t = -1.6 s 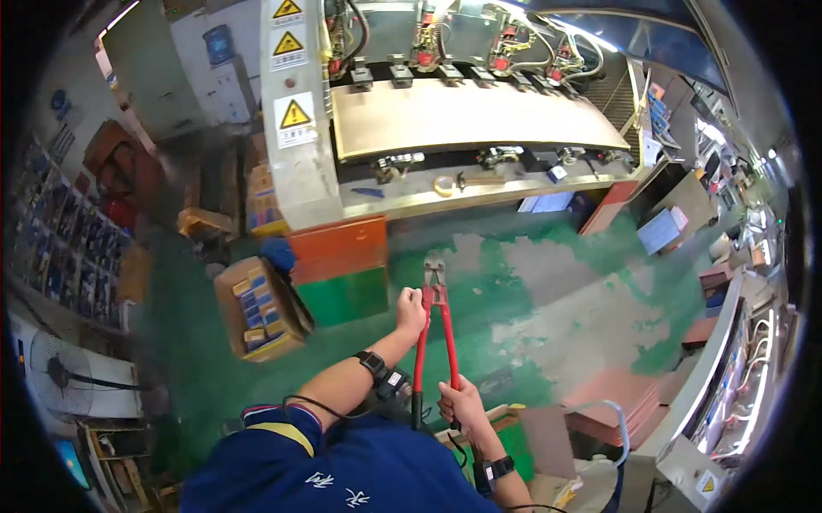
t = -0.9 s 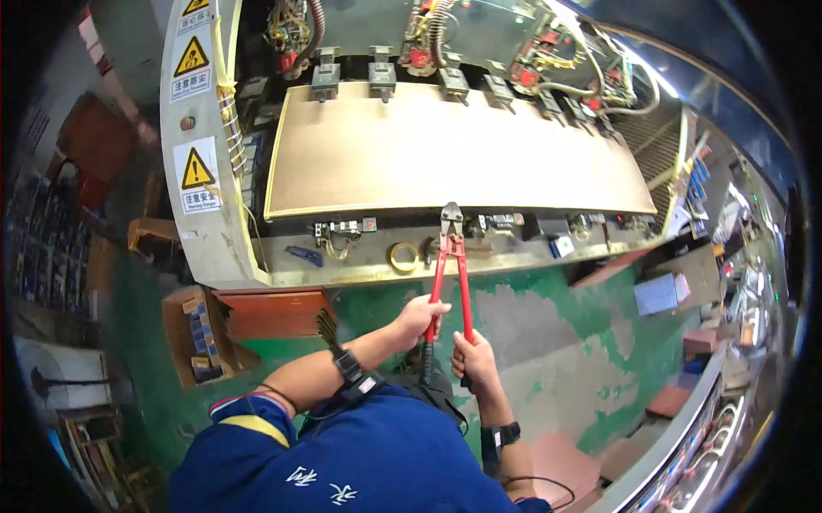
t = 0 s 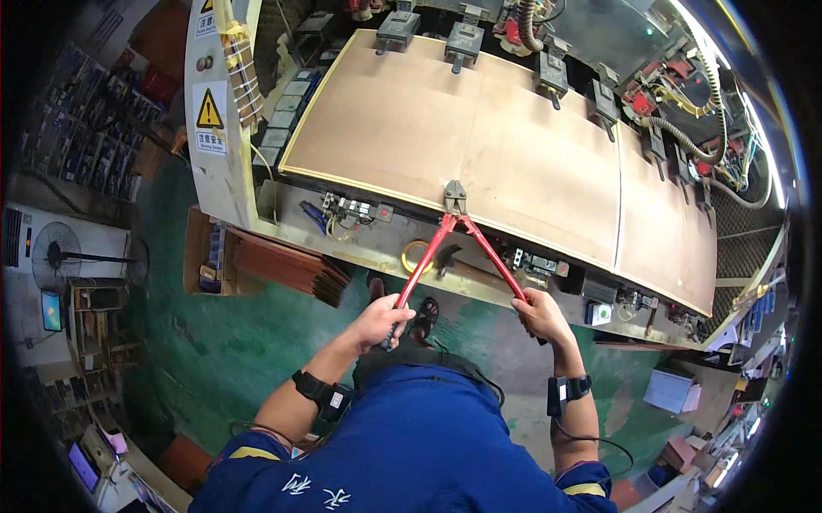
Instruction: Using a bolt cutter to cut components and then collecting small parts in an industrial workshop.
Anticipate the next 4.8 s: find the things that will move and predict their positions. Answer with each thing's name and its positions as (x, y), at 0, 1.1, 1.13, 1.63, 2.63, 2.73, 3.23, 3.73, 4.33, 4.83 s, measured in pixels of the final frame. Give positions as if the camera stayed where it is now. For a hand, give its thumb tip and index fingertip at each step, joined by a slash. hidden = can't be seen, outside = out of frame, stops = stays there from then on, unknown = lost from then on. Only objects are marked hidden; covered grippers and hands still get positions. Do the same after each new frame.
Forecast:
red-handled bolt cutter: (456, 224) (451, 227) (452, 226) (433, 214) (304, 179) (304, 178) (306, 172) (322, 180) (364, 156) (349, 53)
left hand: (412, 312)/(405, 314) (424, 322)/(414, 321) (422, 319)/(412, 317) (384, 304)/(371, 303) (283, 269)/(273, 276) (285, 268)/(276, 275) (325, 250)/(317, 262) (346, 276)/(334, 277) (330, 243)/(318, 241) (317, 106)/(312, 111)
right hand: (513, 301)/(519, 310) (474, 320)/(476, 320) (477, 317)/(478, 316) (505, 278)/(504, 284) (390, 209)/(403, 216) (392, 207)/(405, 214) (375, 215)/(381, 227) (384, 234)/(388, 236) (449, 197)/(449, 205) (398, 82)/(405, 94)

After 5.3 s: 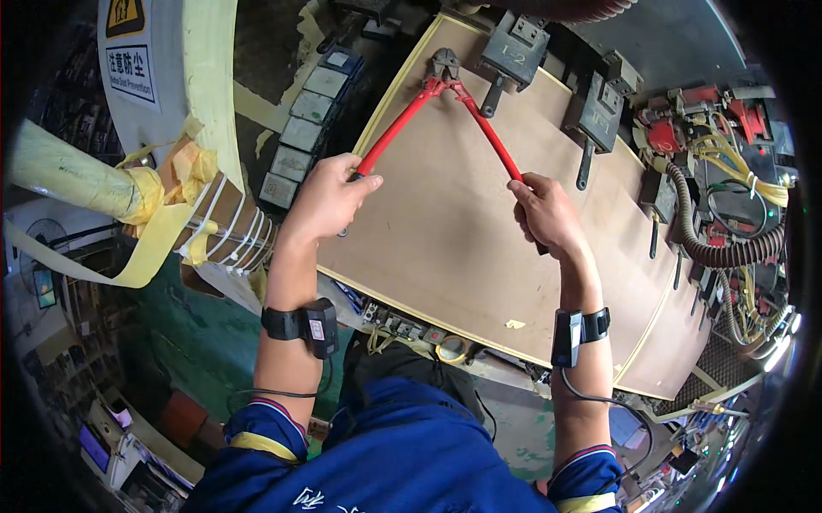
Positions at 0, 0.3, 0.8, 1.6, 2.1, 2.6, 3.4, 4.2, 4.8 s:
red-handled bolt cutter: (444, 88) (444, 86) (443, 95) (595, 231) (618, 204) (588, 196) (520, 362) (527, 378) (539, 348)
left hand: (381, 182)/(375, 180) (420, 201)/(409, 197) (403, 212)/(389, 205) (520, 301)/(506, 294) (560, 259)/(548, 254) (524, 276)/(515, 270) (418, 408)/(417, 390) (453, 421)/(443, 414) (452, 393)/(451, 377)
right hand: (513, 183)/(511, 196) (495, 189)/(485, 198) (481, 201)/(479, 203) (608, 315)/(598, 314) (625, 275)/(615, 277) (582, 286)/(575, 281) (515, 437)/(512, 428) (492, 435)/(483, 431) (499, 406)/(492, 403)

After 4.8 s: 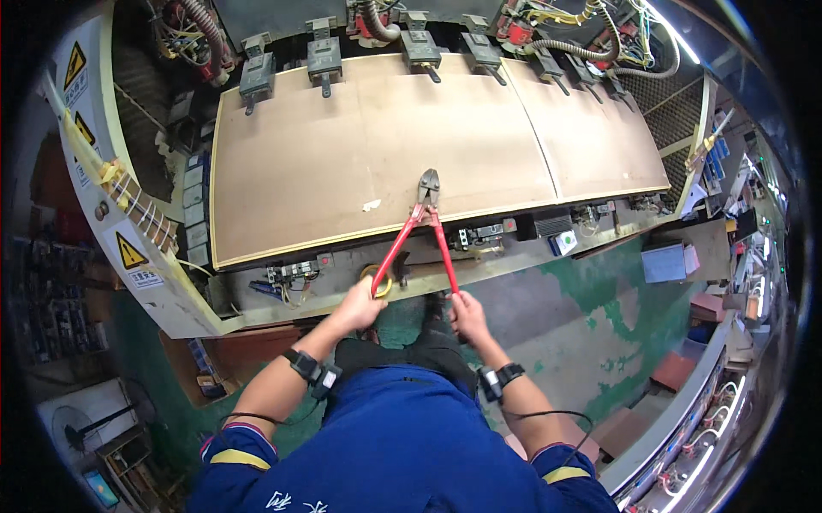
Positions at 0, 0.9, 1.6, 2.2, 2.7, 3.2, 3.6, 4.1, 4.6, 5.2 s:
red-handled bolt cutter: (425, 214) (552, 212) (551, 207) (517, 197) (455, 141) (400, 85) (400, 83) (399, 101) (502, 113) (529, 81)
left hand: (385, 304)/(374, 291) (498, 272)/(486, 264) (525, 281)/(515, 277) (483, 276)/(473, 270) (434, 235)/(419, 236) (368, 144)/(357, 146) (412, 142)/(398, 147) (398, 179)/(385, 179) (494, 175)/(481, 172) (523, 126)/(514, 127)
right hand: (455, 295)/(449, 299) (581, 281)/(575, 287) (564, 280)/(558, 284) (551, 270)/(548, 272) (524, 202)/(519, 208) (468, 117)/(467, 127) (453, 124)/(448, 134) (462, 148)/(461, 156) (563, 157)/(558, 164) (571, 116)/(573, 125)

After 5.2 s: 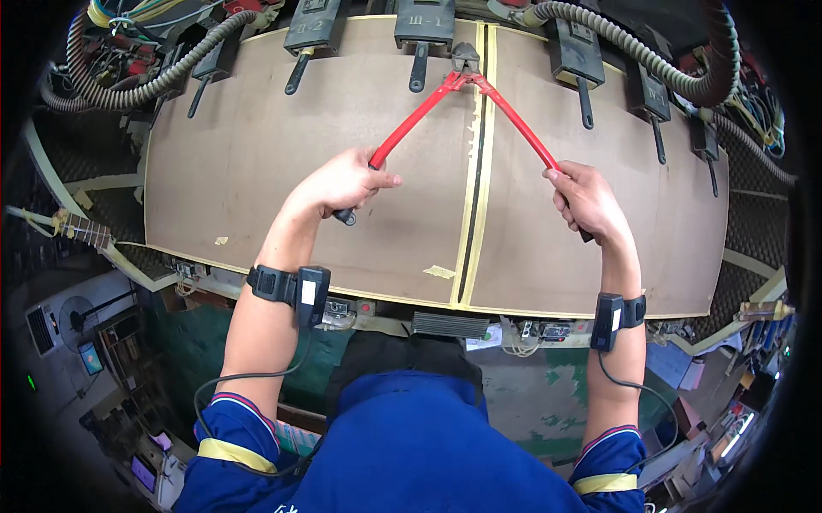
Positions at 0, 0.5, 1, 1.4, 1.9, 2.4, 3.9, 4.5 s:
red-handled bolt cutter: (465, 82) (464, 83) (446, 164) (457, 310) (468, 342) (475, 333) (626, 327) (614, 314)
left hand: (402, 181)/(383, 180) (434, 206)/(416, 202) (362, 285)/(357, 262) (347, 378)/(345, 356) (378, 384)/(371, 368) (410, 400)/(397, 392) (548, 346)/(547, 330) (529, 360)/(526, 344)
right hand: (550, 171)/(550, 188) (512, 193)/(503, 194) (535, 269)/(526, 266) (485, 414)/(482, 406) (484, 417)/(480, 413) (461, 408)/(456, 404) (587, 397)/(577, 398) (554, 384)/(549, 379)

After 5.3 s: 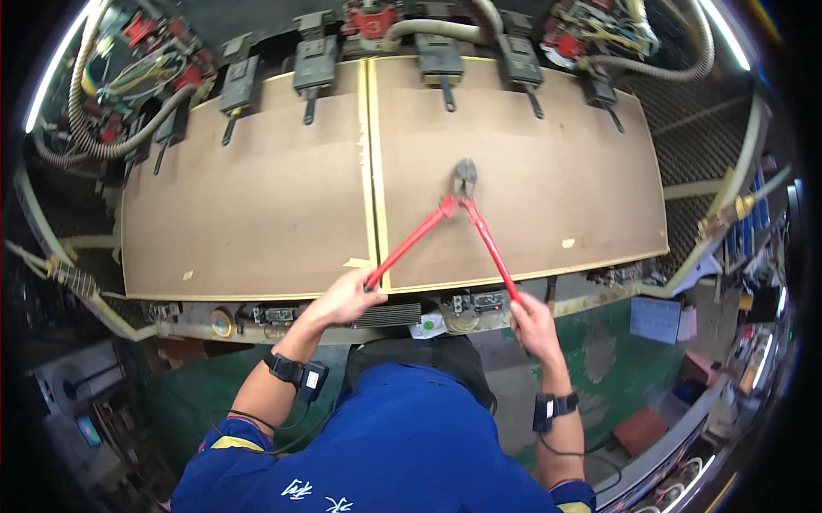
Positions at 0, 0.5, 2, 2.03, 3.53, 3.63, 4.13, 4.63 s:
red-handled bolt cutter: (459, 206) (392, 113) (392, 111) (393, 111) (520, 170) (545, 161) (568, 116) (561, 110)
left hand: (385, 298)/(376, 293) (352, 203)/(340, 206) (392, 214)/(378, 213) (392, 215)/(378, 213) (479, 251)/(464, 245) (507, 234)/(493, 230) (547, 181)/(537, 181) (564, 186)/(552, 186)
right hand: (513, 305)/(507, 307) (481, 162)/(486, 176) (445, 189)/(442, 191) (445, 189)/(441, 192) (576, 252)/(570, 253) (594, 239)/(587, 242) (615, 166)/(614, 175) (597, 174)/(588, 178)

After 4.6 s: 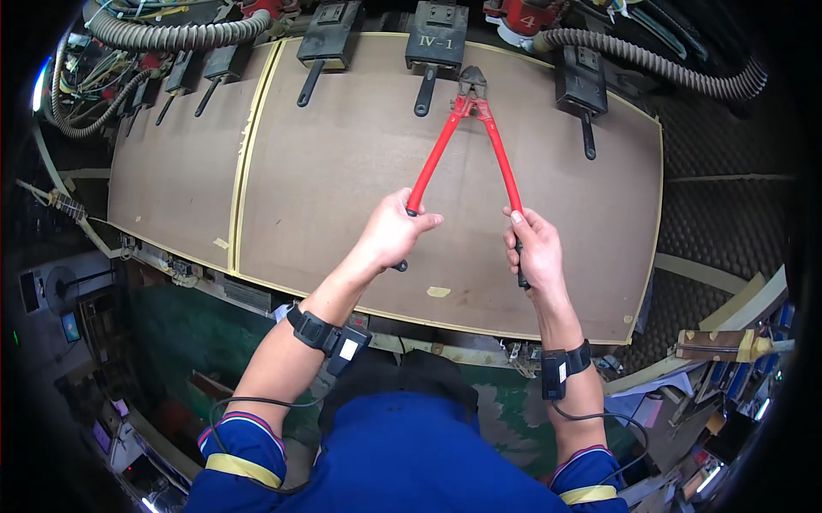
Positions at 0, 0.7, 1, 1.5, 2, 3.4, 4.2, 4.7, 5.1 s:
red-handled bolt cutter: (471, 108) (451, 240) (440, 332) (444, 350) (454, 332) (617, 349) (589, 326) (553, 334) (545, 187)
left hand: (438, 220)/(419, 215) (342, 329)/(336, 309) (322, 367)/(316, 346) (345, 366)/(337, 349) (359, 370)/(352, 358) (545, 339)/(536, 325) (497, 342)/(496, 332) (444, 349)/(437, 332) (471, 275)/(449, 268)
right hand: (512, 215)/(502, 216) (506, 360)/(501, 351) (440, 435)/(439, 426) (424, 426)/(418, 423) (405, 403)/(402, 395) (564, 417)/(555, 421) (526, 386)/(519, 384) (532, 419)/(523, 416) (573, 285)/(565, 295)

